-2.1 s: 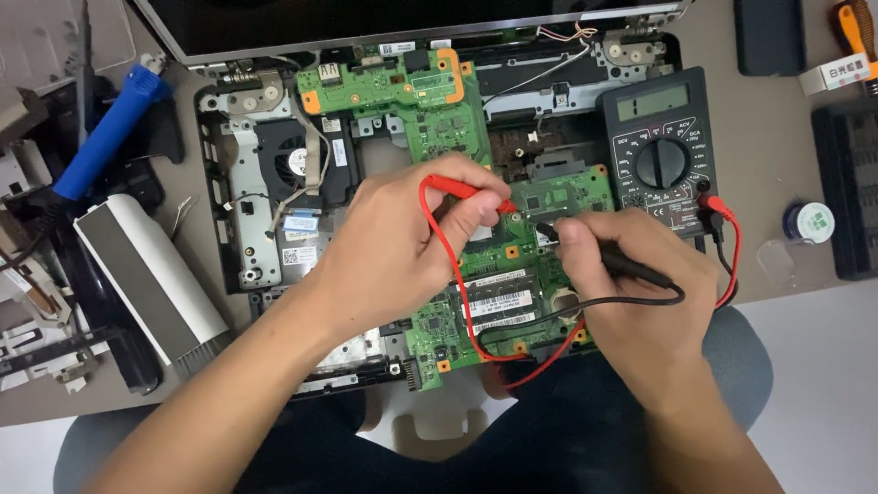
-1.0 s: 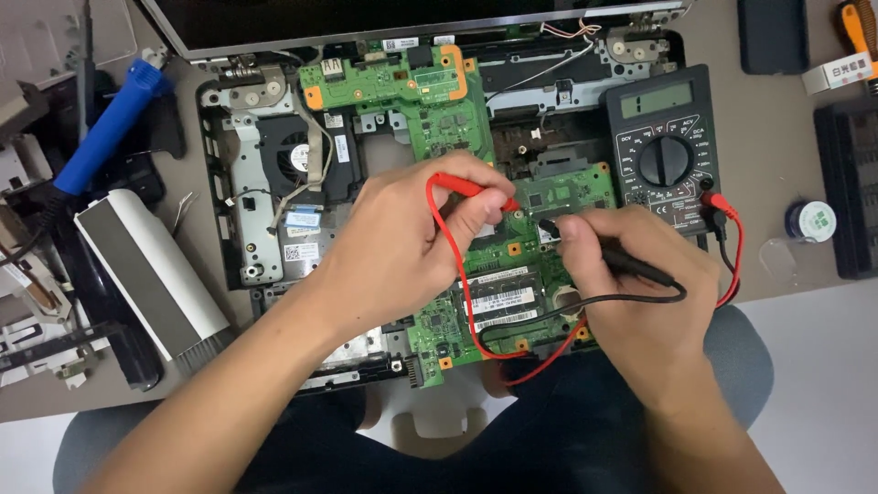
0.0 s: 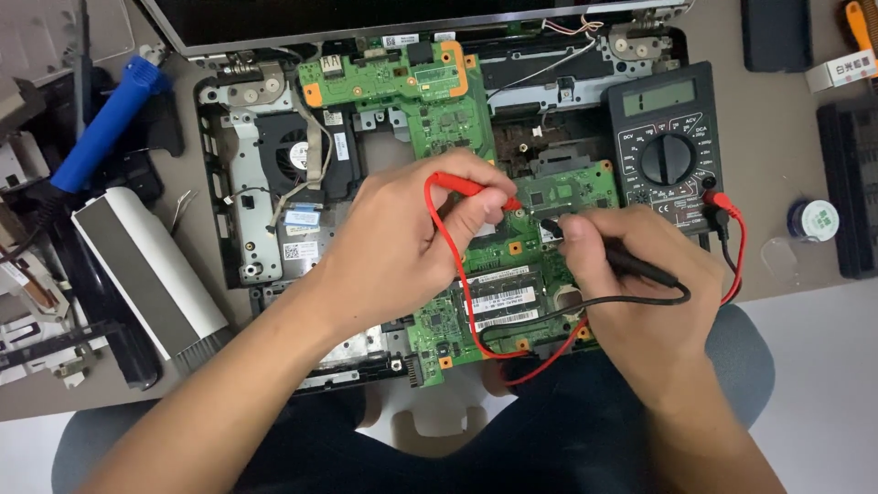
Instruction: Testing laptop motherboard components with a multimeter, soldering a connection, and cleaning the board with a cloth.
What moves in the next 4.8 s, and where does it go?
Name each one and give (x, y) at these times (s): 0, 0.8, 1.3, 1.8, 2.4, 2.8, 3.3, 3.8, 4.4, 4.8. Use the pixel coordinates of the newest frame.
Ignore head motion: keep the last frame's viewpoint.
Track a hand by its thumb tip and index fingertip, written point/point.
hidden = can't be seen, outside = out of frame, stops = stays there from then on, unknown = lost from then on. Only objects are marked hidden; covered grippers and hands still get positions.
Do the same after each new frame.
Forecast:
red multimeter probe: (476, 189) (478, 190) (478, 191) (478, 192) (479, 196) (474, 189) (474, 187) (473, 189) (475, 188) (518, 206)
black multimeter probe: (616, 257) (618, 256) (618, 256) (616, 256) (619, 257) (618, 257) (616, 253) (615, 255) (616, 255) (643, 244)
left hand: (493, 204)/(501, 197) (496, 201)/(502, 197) (495, 202)/(501, 198) (495, 202)/(501, 198) (494, 209)/(503, 201) (490, 201)/(499, 194) (490, 200)/(498, 193) (495, 202)/(500, 198) (495, 202)/(500, 198) (483, 239)/(514, 196)
right hand: (571, 226)/(581, 225) (571, 228)/(581, 227) (571, 228)/(581, 227) (572, 227)/(582, 226) (571, 226)/(581, 225) (570, 226)/(580, 225) (573, 225)/(580, 226) (572, 225)/(579, 226) (573, 228)/(583, 227) (597, 242)/(607, 226)

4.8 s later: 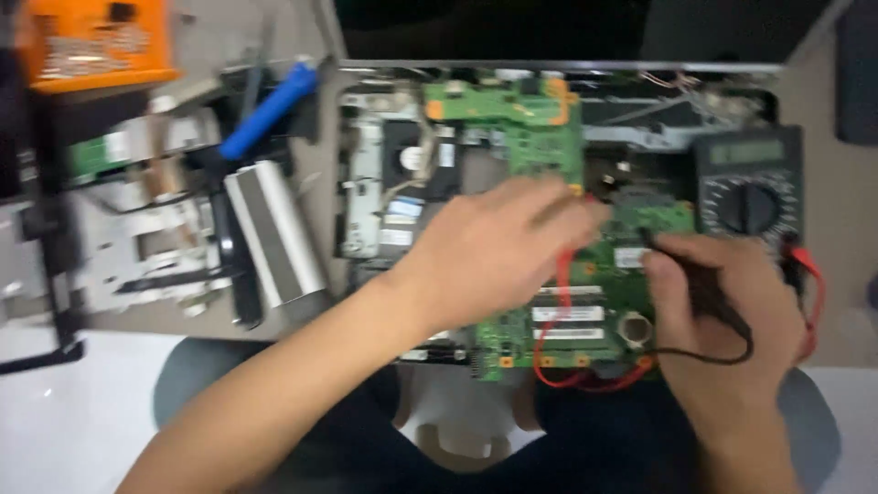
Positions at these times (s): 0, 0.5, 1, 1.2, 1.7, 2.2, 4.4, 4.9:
black multimeter probe: (697, 280) (655, 260) (646, 231) (646, 231) (646, 231) (646, 231) hidden hidden
black digital multimeter: (750, 199) (750, 199) (750, 199) (750, 199) (750, 199) (750, 199) outside outside
blue-handled soldering iron: (284, 96) (284, 96) (273, 96) (248, 102) (77, 26) (86, 1) hidden hidden
left hand: (560, 241)/(596, 205) (243, 95)/(240, 86) (247, 109)/(228, 99) (234, 115)/(194, 106) (71, 81)/(48, 66) (93, 34)/(121, 84) unknown
right hand: (660, 261)/(672, 247) (643, 285)/(645, 231) (686, 286)/(666, 233) (712, 288)/(699, 240) (772, 268)/(786, 238) (637, 333)/(709, 268) outside outside

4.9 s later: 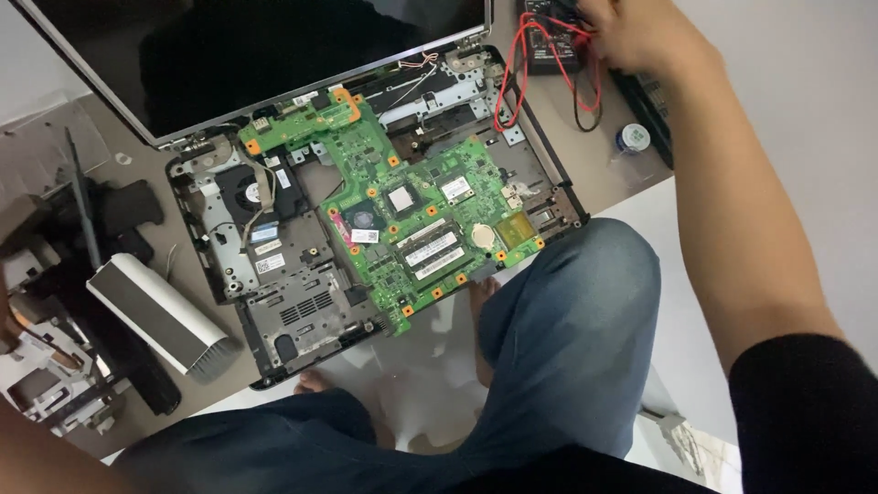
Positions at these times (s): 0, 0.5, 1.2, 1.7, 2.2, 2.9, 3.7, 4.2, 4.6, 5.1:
red multimeter probe: (414, 217) (414, 217) (575, 3) outside (517, 34) (375, 131) (439, 132) (427, 141) (428, 142) (425, 156)
black multimeter probe: hidden hidden hidden hidden outside (357, 138) (354, 176) (352, 194) (355, 193) hidden
blue-handled soldering iron: hidden hidden outside outside (0, 169) (5, 144) stops
right hand: (594, 4)/(611, 25) (628, 143)/(642, 130) (606, 11)/(630, 24) (606, 14)/(603, 16) (631, 7)/(610, 10) (390, 159)/(385, 138) (439, 136)/(442, 113) (416, 139)/(418, 116) stops

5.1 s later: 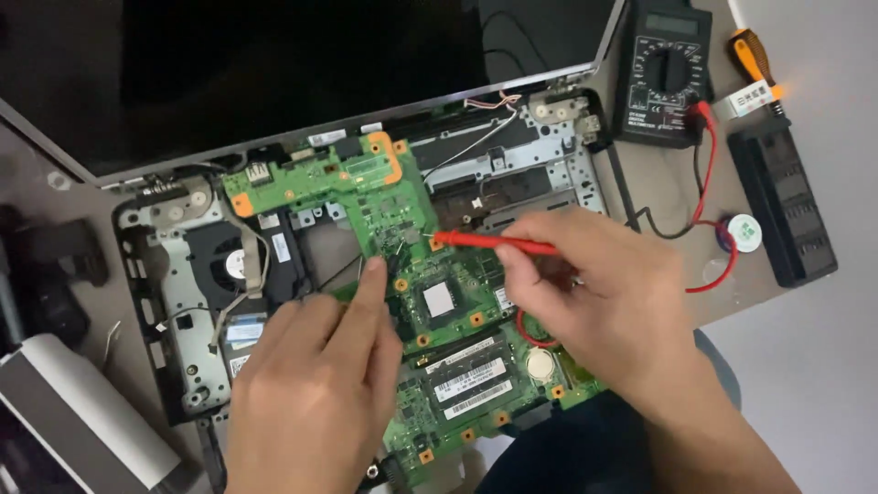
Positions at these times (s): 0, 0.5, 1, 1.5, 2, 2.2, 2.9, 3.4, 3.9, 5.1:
red multimeter probe: (497, 243) (503, 240) (501, 242) (525, 198) (851, 33) (741, 66) (687, 99) (687, 99) (687, 99) hidden
small spool of solder wire: (739, 233) (739, 233) (739, 233) (739, 233) (739, 233) (739, 233) (739, 233) hidden hidden (683, 276)
left hand: (369, 323)/(376, 271) (380, 323)/(387, 266) (376, 326)/(380, 269) (526, 362)/(524, 324) (294, 277)/(264, 262) outside outside outside outside outside
right hand: (512, 260)/(514, 239) (520, 255)/(522, 229) (517, 261)/(521, 234) (638, 310)/(611, 269) outside (805, 83)/(801, 76) (777, 261)/(773, 253) (702, 228)/(732, 221) (696, 240)/(722, 241) (647, 215)/(633, 206)

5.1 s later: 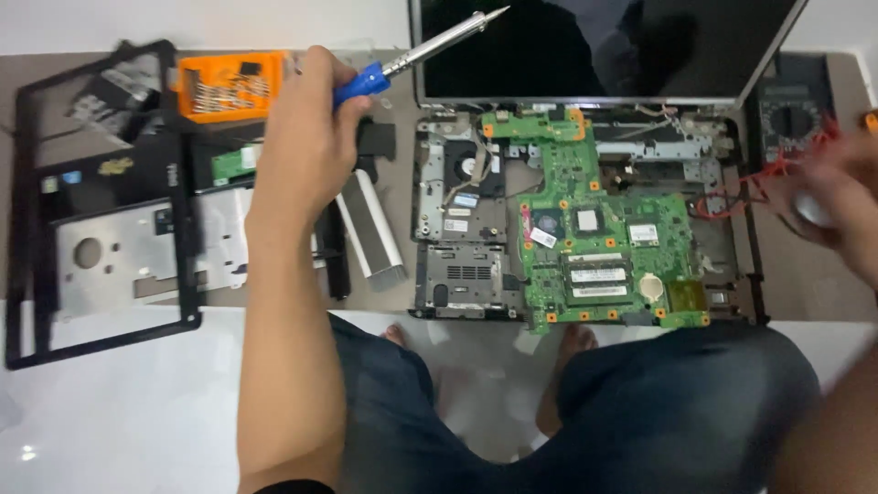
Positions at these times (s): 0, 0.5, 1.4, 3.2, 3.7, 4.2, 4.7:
blue-handled soldering iron: (364, 84) (409, 100) (443, 119) (425, 102) (427, 101) (436, 111) (445, 118)
small spool of solder wire: (812, 209) (618, 141) (612, 159) hidden hidden (699, 169) (628, 127)
left hand: (363, 101)/(347, 85) (397, 111)/(404, 87) (426, 127)/(437, 101) (417, 105)/(414, 82) (413, 110)/(412, 72) (416, 113)/(411, 76) (423, 121)/(437, 98)
right hand: (789, 161)/(778, 157) (600, 146)/(607, 133) (599, 153)/(608, 138) unknown

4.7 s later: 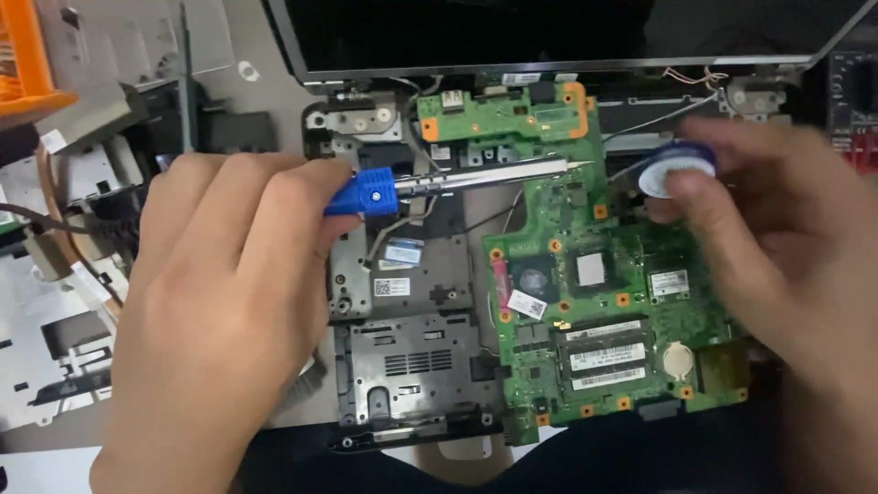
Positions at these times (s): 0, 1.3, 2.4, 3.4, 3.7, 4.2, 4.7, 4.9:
blue-handled soldering iron: (365, 193) (388, 204) (391, 212) (395, 215) (395, 213) (382, 218) (376, 222) (372, 221)
small spool of solder wire: (676, 170) (644, 187) (641, 188) (640, 197) (640, 196) (634, 196) stops
left hand: (322, 208)/(341, 173) (358, 224)/(370, 184) (360, 233)/(370, 189) (362, 227)/(372, 193) (360, 228)/(375, 192) (361, 235)/(362, 193) (357, 234)/(356, 199) (352, 233)/(348, 205)
right hand: (675, 192)/(697, 127) (656, 207)/(689, 186) (658, 208)/(683, 194) (669, 205)/(669, 204) (667, 208)/(670, 204) (657, 219)/(660, 207) (657, 221)/(663, 203) (655, 216)/(662, 194)

